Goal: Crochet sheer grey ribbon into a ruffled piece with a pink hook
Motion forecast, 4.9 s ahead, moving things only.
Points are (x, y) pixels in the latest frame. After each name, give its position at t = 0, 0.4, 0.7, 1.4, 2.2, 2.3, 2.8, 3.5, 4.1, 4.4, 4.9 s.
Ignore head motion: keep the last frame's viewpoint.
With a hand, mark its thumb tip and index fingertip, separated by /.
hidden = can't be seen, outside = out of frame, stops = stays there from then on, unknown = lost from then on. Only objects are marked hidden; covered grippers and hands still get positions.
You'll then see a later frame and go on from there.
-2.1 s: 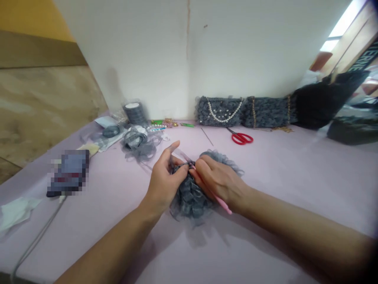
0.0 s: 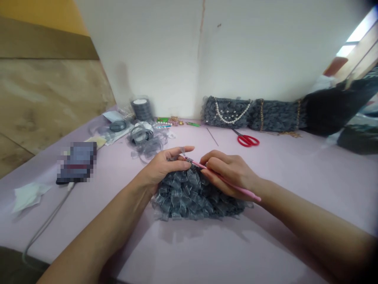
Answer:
pink crochet hook: (224, 181) (227, 178) (227, 172) (232, 163) (231, 169) (230, 169) (237, 164) (236, 176) (234, 174) (233, 167) (224, 181)
ruffled grey crochet piece: (195, 194) (193, 198) (204, 204) (204, 196) (206, 204) (205, 204) (206, 198) (196, 188) (193, 191) (203, 202) (201, 197)
sheer grey ribbon strand: (183, 152) (182, 157) (191, 160) (189, 150) (195, 155) (195, 156) (193, 154) (187, 150) (184, 154) (192, 158) (188, 148)
left hand: (193, 164)/(194, 148) (184, 167)/(192, 156) (198, 173)/(201, 165) (187, 154)/(194, 144) (207, 166)/(207, 153) (206, 170)/(207, 154) (201, 177)/(201, 150) (194, 167)/(193, 143) (190, 166)/(194, 151) (197, 171)/(203, 159) (199, 162)/(195, 142)
right hand: (205, 172)/(207, 175) (207, 173)/(206, 177) (205, 164)/(203, 174) (209, 154)/(221, 169) (208, 162)/(220, 175) (207, 163)/(218, 176) (213, 158)/(214, 171) (209, 166)/(214, 177) (211, 166)/(205, 173) (207, 159)/(214, 174) (202, 165)/(214, 174)

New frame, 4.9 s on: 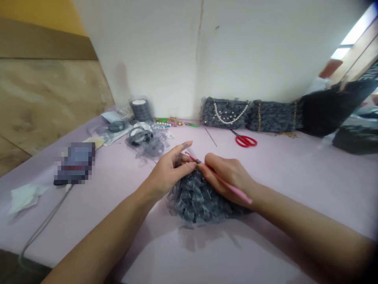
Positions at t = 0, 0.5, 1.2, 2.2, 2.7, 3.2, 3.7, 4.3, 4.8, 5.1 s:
pink crochet hook: (222, 181) (220, 180) (230, 172) (229, 169) (227, 166) (232, 161) (231, 163) (245, 167) (226, 192) (216, 184)
ruffled grey crochet piece: (200, 197) (196, 197) (195, 204) (198, 209) (206, 200) (205, 194) (205, 196) (201, 191) (197, 185) (203, 188)
sheer grey ribbon strand: (187, 148) (185, 152) (182, 160) (184, 163) (190, 158) (189, 149) (190, 151) (186, 151) (185, 149) (186, 155)
left hand: (198, 162)/(194, 143) (198, 165)/(196, 150) (184, 170)/(194, 160) (187, 175)/(196, 166) (204, 166)/(203, 163) (188, 157)/(194, 143) (200, 173)/(200, 148) (193, 171)/(194, 144) (192, 168)/(191, 142) (198, 165)/(195, 151)
right hand: (200, 165)/(213, 175) (202, 170)/(207, 175) (208, 166)/(196, 170) (205, 167)/(206, 179) (202, 156)/(216, 169) (209, 152)/(216, 167) (210, 157)/(217, 170) (217, 163)/(210, 175) (200, 174)/(210, 182) (200, 170)/(207, 179)

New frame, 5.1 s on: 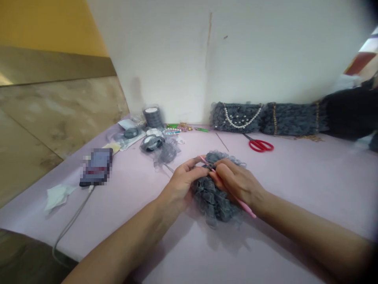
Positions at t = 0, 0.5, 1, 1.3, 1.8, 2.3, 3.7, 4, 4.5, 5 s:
pink crochet hook: (230, 189) (248, 181) (255, 180) (254, 185) (245, 174) (243, 174) (246, 184) (247, 179) (238, 175) (247, 166)
ruffled grey crochet piece: (217, 193) (205, 194) (205, 195) (205, 196) (215, 208) (220, 205) (205, 206) (205, 213) (223, 212) (221, 200)
left hand: (211, 170)/(207, 157) (201, 170)/(203, 155) (202, 173)/(207, 158) (201, 173)/(207, 158) (208, 177)/(214, 161) (209, 169)/(206, 149) (203, 176)/(207, 159) (197, 179)/(207, 165) (221, 180)/(217, 168) (200, 158)/(201, 145)
right hand: (213, 175)/(221, 185) (221, 173)/(213, 176) (224, 174)/(214, 178) (224, 177)/(214, 181) (218, 164)/(228, 180) (215, 165)/(231, 178) (222, 180)/(224, 186) (222, 177)/(218, 182) (213, 168)/(226, 179) (224, 155)/(235, 171)

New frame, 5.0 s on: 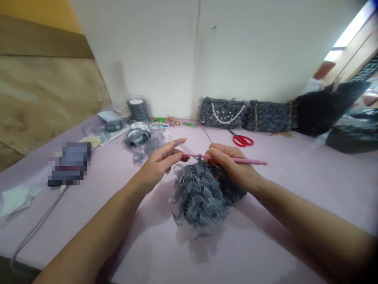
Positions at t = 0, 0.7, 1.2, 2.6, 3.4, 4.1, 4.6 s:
pink crochet hook: (229, 159) (225, 168) (230, 161) (232, 169) (220, 178) (217, 180) (223, 179)
ruffled grey crochet piece: (204, 193) (200, 200) (200, 195) (190, 193) (199, 201) (198, 201) (190, 197)
sheer grey ribbon strand: (183, 147) (185, 150) (183, 152) (178, 154) (183, 149) (185, 153) (179, 152)
left hand: (184, 152)/(186, 139) (201, 165)/(195, 147) (195, 174)/(192, 145) (186, 169)/(189, 149) (196, 163)/(191, 142) (198, 166)/(195, 149) (189, 164)/(190, 149)
right hand: (208, 149)/(217, 165) (203, 160)/(214, 173) (208, 154)/(215, 170) (206, 162)/(202, 173) (197, 165)/(211, 174) (201, 170)/(206, 177) (203, 171)/(205, 175)

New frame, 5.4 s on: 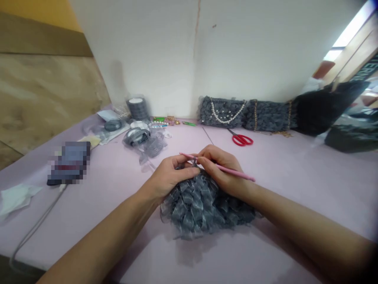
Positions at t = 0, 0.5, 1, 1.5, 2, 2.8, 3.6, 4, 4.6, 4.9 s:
pink crochet hook: (220, 167) (226, 162) (227, 165) (224, 167) (228, 164) (240, 167) (216, 180) (228, 175) (234, 178) (232, 168)
ruffled grey crochet piece: (204, 205) (199, 188) (199, 193) (199, 193) (200, 192) (195, 187) (198, 188) (186, 185) (186, 187) (189, 193)
sheer grey ribbon strand: (187, 158) (185, 147) (186, 147) (187, 149) (186, 149) (184, 148) (181, 152) (177, 150) (179, 154) (181, 154)
left hand: (203, 169)/(202, 162) (192, 155)/(195, 146) (191, 158)/(194, 141) (201, 174)/(197, 144) (191, 160)/(195, 144) (188, 170)/(190, 140) (195, 163)/(194, 149) (184, 166)/(189, 147) (183, 171)/(193, 154) (183, 172)/(194, 154)
right hand: (200, 159)/(205, 169) (203, 151)/(215, 168) (206, 155)/(217, 171) (204, 157)/(214, 174) (208, 155)/(217, 172) (213, 161)/(209, 175) (198, 170)/(204, 176) (204, 168)/(200, 174) (207, 173)/(195, 176) (205, 164)/(203, 177)

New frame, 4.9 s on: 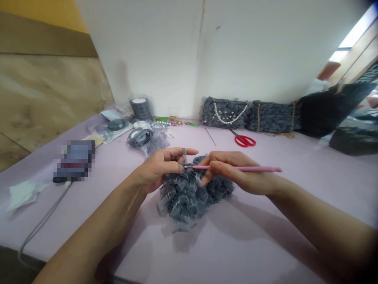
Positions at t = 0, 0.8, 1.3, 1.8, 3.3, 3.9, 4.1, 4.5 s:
pink crochet hook: (234, 168) (217, 182) (221, 172) (223, 174) (221, 168) (229, 158) (230, 158) (228, 161)
ruffled grey crochet piece: (192, 192) (200, 197) (201, 193) (195, 192) (204, 204) (203, 188) stops
sheer grey ribbon strand: (184, 154) (184, 150) (185, 148) (185, 150) (189, 160) (188, 149) (188, 150) (185, 147)
left hand: (186, 171)/(197, 154) (201, 162)/(195, 146) (201, 166)/(192, 142) (190, 152)/(196, 145) (206, 172)/(205, 167) (190, 157)/(197, 146) (184, 156)/(195, 146) (190, 155)/(191, 139)
right hand: (208, 163)/(206, 176) (200, 165)/(210, 173) (201, 162)/(212, 173) (203, 164)/(210, 173) (200, 162)/(206, 171) (208, 148)/(219, 167) (211, 149)/(221, 168) (209, 153)/(220, 170)

